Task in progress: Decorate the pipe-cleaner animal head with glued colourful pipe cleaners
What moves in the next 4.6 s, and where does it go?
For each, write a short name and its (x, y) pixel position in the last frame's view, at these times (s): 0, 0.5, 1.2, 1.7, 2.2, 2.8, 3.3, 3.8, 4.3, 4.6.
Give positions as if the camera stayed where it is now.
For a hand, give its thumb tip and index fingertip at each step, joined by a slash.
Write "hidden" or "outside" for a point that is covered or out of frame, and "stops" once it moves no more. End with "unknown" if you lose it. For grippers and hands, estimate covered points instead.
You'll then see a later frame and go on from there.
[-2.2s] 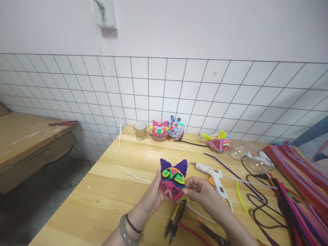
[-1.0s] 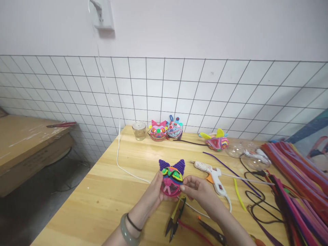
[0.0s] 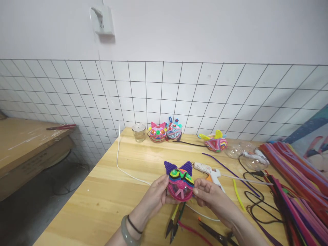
pipe-cleaner animal head with purple ears: (180, 182) (180, 182) (175, 181) (170, 178) (162, 172) (154, 167) (153, 168) (156, 170) stops
large black scissors: (223, 238) (223, 238) (223, 238) (223, 238) (223, 238) (223, 238) (210, 224) (200, 213) (171, 189) (165, 190)
left hand: (172, 178)/(179, 178) (169, 176)/(179, 177) (180, 193)/(174, 175) (173, 182)/(169, 172) (160, 169)/(163, 168) (153, 165)/(155, 163) (151, 165)/(154, 162) (152, 166)/(156, 164) (155, 167)/(159, 165) (156, 169)/(157, 168)
right hand: (192, 188)/(196, 191) (190, 190)/(194, 193) (183, 196)/(188, 197) (181, 190)/(183, 189) (184, 202)/(185, 202) (206, 217)/(198, 219) unknown

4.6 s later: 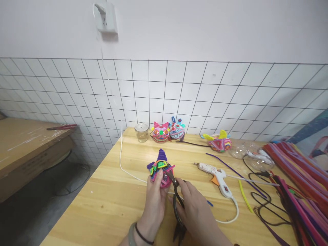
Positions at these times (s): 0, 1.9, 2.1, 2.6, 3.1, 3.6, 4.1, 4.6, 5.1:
pipe-cleaner animal head with purple ears: (161, 172) (175, 178) (177, 179) (175, 179) (174, 178) (179, 178) stops
large black scissors: (176, 193) (245, 239) (254, 240) stops
left hand: (163, 170)/(163, 169) (171, 174)/(176, 173) (176, 176)/(179, 176) (175, 177)/(176, 177) (175, 176)/(174, 175) (167, 172)/(173, 171) (175, 175)/(173, 171) (177, 177)/(172, 173) (174, 175)/(174, 174)
right hand: (175, 194)/(175, 180) (246, 232)/(229, 215) (208, 212)/(187, 191) (197, 206)/(180, 185) (194, 202)/(182, 183) (197, 199)/(188, 182) (197, 197)/(191, 179) (199, 197)/(185, 183) (196, 198)/(188, 179)

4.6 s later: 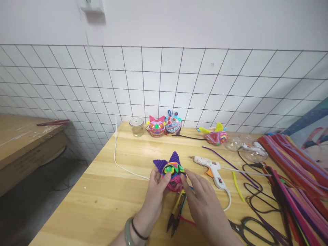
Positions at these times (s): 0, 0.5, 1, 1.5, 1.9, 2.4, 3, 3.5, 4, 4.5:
pipe-cleaner animal head with purple ears: (172, 174) (173, 174) (177, 176) (178, 179) (186, 180) (196, 175) (190, 173) (187, 178) stops
left hand: (171, 172)/(166, 168) (167, 169)/(168, 169) (171, 172)/(171, 169) (168, 170)/(174, 171) (174, 173)/(176, 176) (165, 167)/(166, 175) (175, 175)/(169, 178) (179, 183)/(174, 180) (177, 181)/(176, 174) (176, 179)/(182, 173)
right hand: (192, 191)/(179, 177) (189, 191)/(181, 173) (188, 175)/(189, 163) (186, 175)/(178, 174) (196, 173)/(182, 175) (207, 168)/(191, 169) (200, 166)/(186, 165) (198, 175)/(185, 175) (195, 183)/(191, 169) (195, 187)/(189, 169)

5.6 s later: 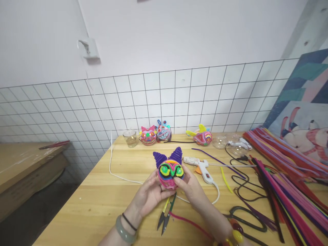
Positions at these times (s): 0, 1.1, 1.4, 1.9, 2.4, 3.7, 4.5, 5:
pipe-cleaner animal head with purple ears: (170, 171) (166, 172) (166, 172) (167, 171) (163, 175) (173, 166) (170, 168) (165, 169)
left hand: (159, 178)/(166, 169) (164, 179)/(160, 163) (164, 179)/(160, 163) (160, 173)/(161, 164) (161, 176)/(159, 167) (159, 174)/(156, 169) (165, 178)/(161, 164) (162, 174)/(166, 171)
right hand: (173, 178)/(171, 163) (179, 168)/(171, 164) (172, 179)/(168, 164) (174, 176)/(169, 165) (167, 185)/(166, 166) (182, 162)/(174, 164) (179, 166)/(172, 166) (172, 174)/(167, 165)

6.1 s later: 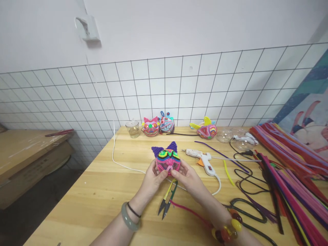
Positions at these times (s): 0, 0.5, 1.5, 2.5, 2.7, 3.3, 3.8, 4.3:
pipe-cleaner animal head with purple ears: (168, 161) (164, 159) (155, 156) (165, 163) (166, 163) (163, 162) (163, 161) (161, 160)
short yellow pipe cleaner: (228, 173) (228, 173) (226, 163) (160, 171) (162, 169) (162, 165) (159, 166) (153, 164)
left hand: (168, 171)/(166, 160) (163, 165)/(165, 158) (156, 162)/(154, 154) (164, 167)/(162, 161) (165, 166)/(162, 160) (165, 166)/(164, 159) (163, 165)/(162, 158) (164, 167)/(157, 154)
right hand: (171, 171)/(168, 158) (172, 171)/(167, 154) (230, 169)/(226, 172) (171, 166)/(170, 170) (173, 166)/(171, 168) (174, 163)/(171, 165) (173, 164)/(170, 166) (172, 165)/(170, 166)

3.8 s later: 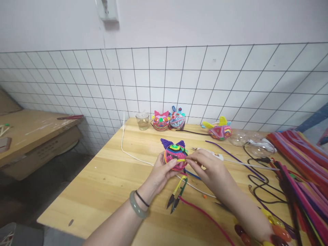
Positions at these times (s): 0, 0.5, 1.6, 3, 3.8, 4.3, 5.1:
pipe-cleaner animal head with purple ears: (176, 156) (174, 155) (177, 159) (182, 167) (181, 167) (181, 169) (177, 165)
short yellow pipe cleaner: (182, 161) (176, 158) hidden (187, 173) (195, 177) (195, 178) (193, 169)
left hand: (177, 160)/(174, 153) (178, 162)/(169, 149) (171, 154)/(171, 150) (177, 161)/(179, 154) (174, 159)/(180, 154) (174, 159)/(181, 155) (170, 154)/(181, 156)
right hand: (189, 160)/(185, 162) (187, 162)/(185, 162) (182, 168)/(174, 164) (188, 174)/(192, 179) (190, 174)/(190, 175) (189, 176)/(188, 174) (189, 166)/(187, 167)

